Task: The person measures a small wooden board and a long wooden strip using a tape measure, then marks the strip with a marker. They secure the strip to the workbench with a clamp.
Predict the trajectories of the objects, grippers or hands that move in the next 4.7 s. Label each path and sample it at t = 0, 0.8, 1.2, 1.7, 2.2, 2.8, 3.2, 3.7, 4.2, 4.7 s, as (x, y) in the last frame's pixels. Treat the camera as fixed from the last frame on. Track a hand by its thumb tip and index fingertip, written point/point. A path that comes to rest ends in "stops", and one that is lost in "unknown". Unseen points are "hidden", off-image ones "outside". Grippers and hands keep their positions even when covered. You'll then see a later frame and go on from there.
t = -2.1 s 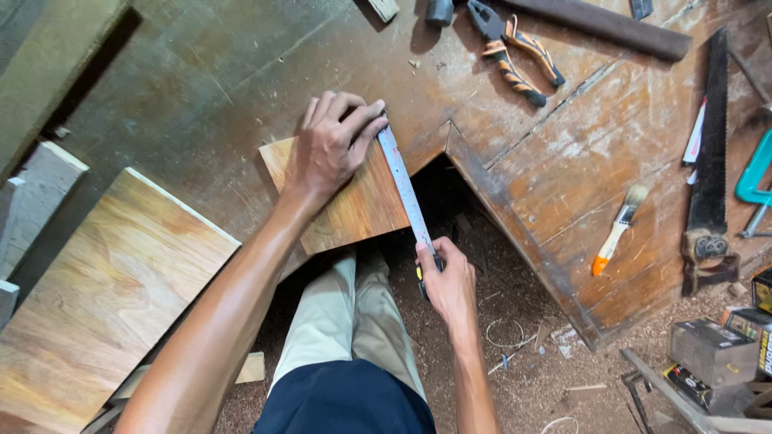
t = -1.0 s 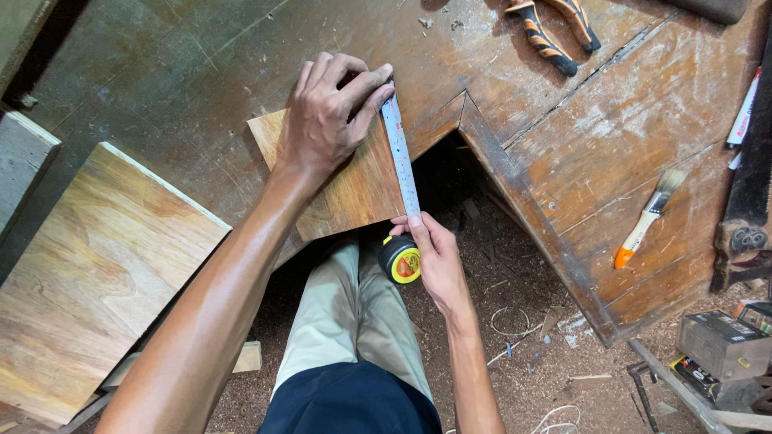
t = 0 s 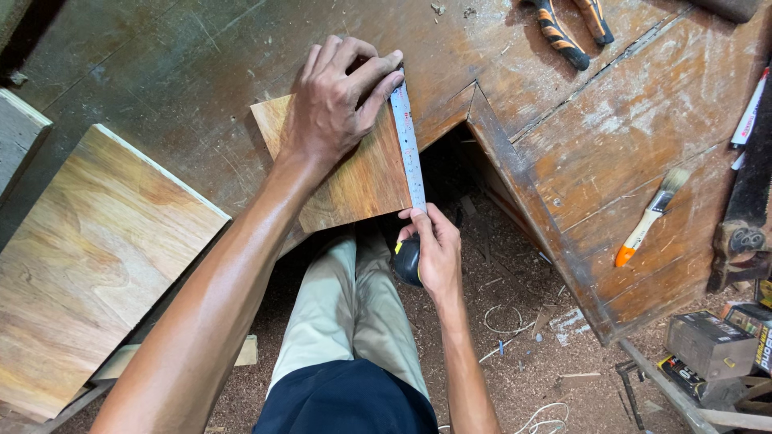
black and yellow tape measure: (409, 259) (417, 257) (422, 257) (419, 258) (419, 257) (414, 257) (412, 255) (421, 287) (413, 314) (400, 289)
small square wooden board: (337, 156) (337, 156) (337, 156) (337, 156) (337, 156) (337, 156) (337, 156) (337, 156) (359, 182) (330, 151)
left hand: (398, 80)/(393, 60) (405, 76)/(403, 57) (413, 75)/(411, 54) (411, 77)/(407, 56) (411, 76)/(407, 57) (403, 74)/(389, 50) (397, 73)/(385, 60) (316, 168)/(319, 169) (338, 229)/(345, 219) (284, 147)/(277, 152)
right hand: (418, 210)/(402, 215) (427, 207)/(409, 220) (429, 209)/(413, 220) (427, 208)/(412, 222) (429, 208)/(413, 223) (422, 208)/(407, 222) (422, 207)/(405, 221) (424, 237)/(410, 255) (416, 263)/(403, 275) (389, 242)/(380, 256)

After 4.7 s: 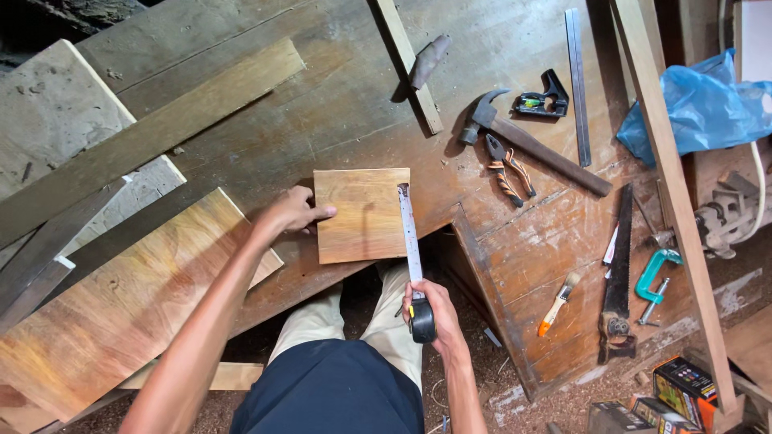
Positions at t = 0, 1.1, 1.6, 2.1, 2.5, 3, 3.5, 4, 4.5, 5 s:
black and yellow tape measure: (422, 319) (417, 285) (402, 279) (398, 281) (397, 278) (393, 276) (391, 275) (393, 272) stops
small square wooden board: (363, 216) (366, 198) (366, 185) (365, 178) stops
left hand: (336, 211)/(324, 213) (412, 183)/(413, 145) (414, 174)/(416, 136) (416, 173)/(421, 136) (414, 173)/(419, 135) (415, 169)/(420, 132) (408, 157)/(420, 131) (412, 166)/(417, 127) stops
right hand: (415, 284)/(407, 294) (415, 250)/(406, 263) (412, 244)/(400, 257) (407, 244)/(396, 253) (408, 242)/(394, 251) (408, 241)/(393, 248) (405, 240)/(391, 244) (407, 238)/(393, 242) stops

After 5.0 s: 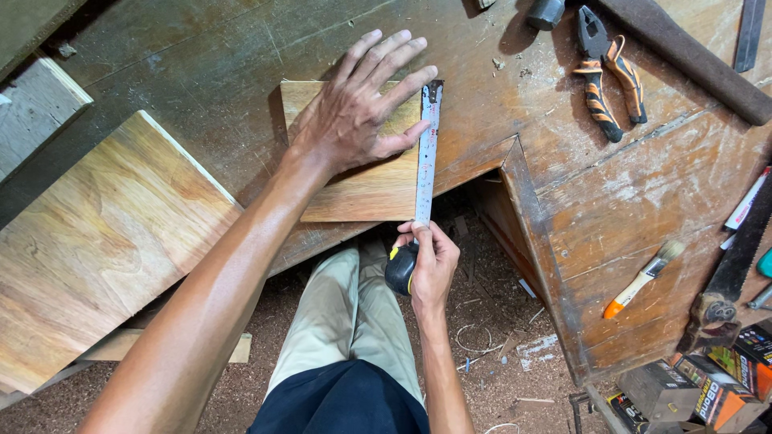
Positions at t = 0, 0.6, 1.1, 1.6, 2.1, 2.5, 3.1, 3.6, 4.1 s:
black and yellow tape measure: (402, 268) (400, 268) (433, 366) outside outside (584, 416) (561, 412) stops
small square wooden board: (359, 151) (359, 151) (359, 151) (359, 151) (362, 293) (380, 257) (410, 241) (443, 244) (443, 244)
left hand: (426, 131)/(432, 74) (422, 129)/(424, 67) (394, 201)/(390, 149) (420, 318)/(415, 307) (414, 336)/(407, 251) (417, 299)/(428, 182) (437, 207)/(447, 131) (372, 258)/(379, 209) (399, 302)/(414, 262)
right hand: (420, 224)/(401, 227) (416, 224)/(399, 236) (446, 315)/(427, 328) (502, 398)/(481, 411) (596, 411)/(572, 421) (600, 368)/(577, 380) (570, 357)/(548, 373) stops

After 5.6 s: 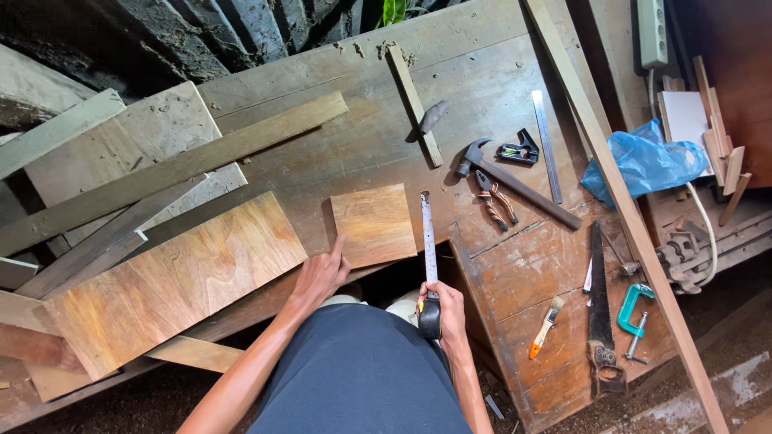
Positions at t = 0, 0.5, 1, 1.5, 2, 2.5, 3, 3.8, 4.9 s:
small square wooden board: (374, 227) (374, 227) (374, 227) (374, 227) (374, 227) (374, 227) (380, 222) (383, 210) (386, 205)
left hand: (342, 263)/(344, 231) (335, 231)/(338, 208) (353, 266)/(355, 261) (354, 263)/(368, 239) (348, 266)/(366, 244) (354, 270)/(371, 246) (361, 262)/(361, 233) (342, 241)/(333, 206) (345, 241)/(343, 211)

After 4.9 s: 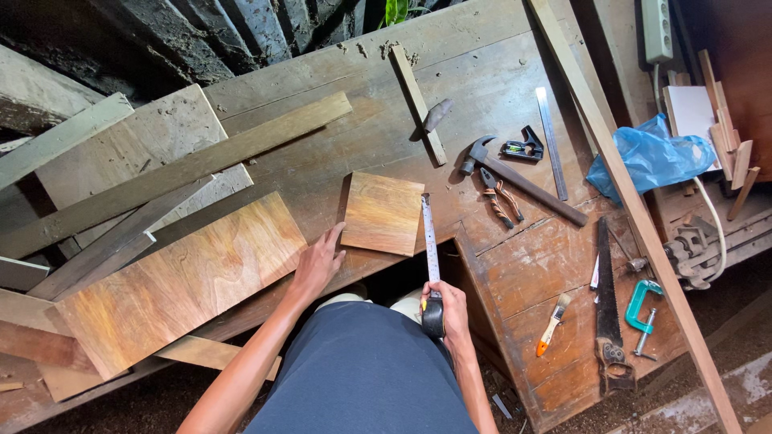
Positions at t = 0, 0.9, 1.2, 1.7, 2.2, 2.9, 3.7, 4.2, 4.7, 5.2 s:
left hand: (342, 251)/(340, 221) (344, 252)/(340, 221) (344, 254)/(340, 222) (345, 253)/(340, 223) (345, 251)/(340, 222) (346, 251)/(341, 219) (356, 250)/(362, 220) (345, 244)/(361, 219) (348, 239)/(363, 219) (376, 261)/(380, 222)

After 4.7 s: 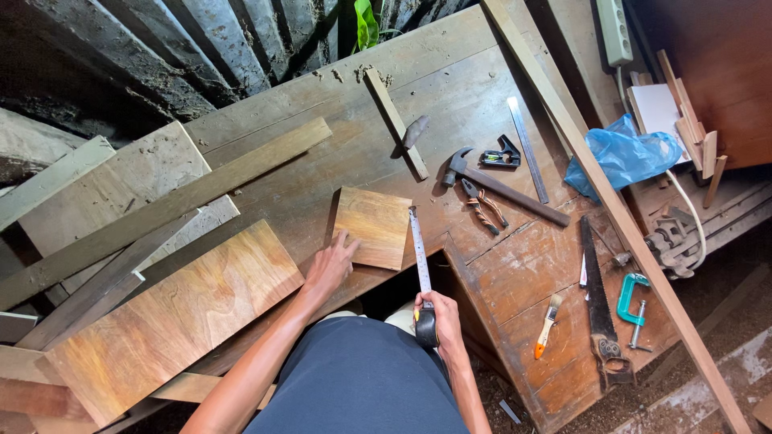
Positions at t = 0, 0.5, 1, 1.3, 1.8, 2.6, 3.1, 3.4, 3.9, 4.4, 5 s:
black and yellow tape measure: (426, 324) (425, 323) (434, 333) (433, 331) (426, 329) (467, 341) (527, 366) (529, 361) (488, 338) (462, 328) (454, 304)
small square wooden board: (372, 228) (360, 225) (328, 221) (332, 215) (336, 209) (302, 195) stops
paintbrush with orange-tipped handle: (548, 325) (548, 325) (548, 325) (548, 325) (548, 325) (548, 325) (551, 273) (526, 268) (409, 217) (382, 223) (354, 229)
claw hammer with dark wooden handle: (502, 190) (502, 190) (502, 190) (502, 190) (502, 190) (502, 190) (502, 190) (502, 190) (502, 190) (502, 190) (461, 143)
left hand: (342, 260)/(355, 238) (372, 280)/(372, 241) (351, 270)/(364, 241) (360, 254)/(353, 218) (365, 258)/(351, 217) (443, 286)/(429, 282) (519, 284)/(495, 276) (499, 284)/(486, 273) (392, 231)/(383, 219) (406, 174)/(414, 157) (394, 163)/(402, 158)
right hand: (427, 293)/(417, 304) (427, 292)/(416, 306) (437, 302)/(427, 313) (437, 300)/(425, 310) (429, 299)/(419, 308) (474, 312)/(462, 319) (536, 340)/(523, 343) (535, 336)/(525, 340) (491, 311)/(481, 318) (468, 300)/(457, 306) (461, 276)/(451, 283)

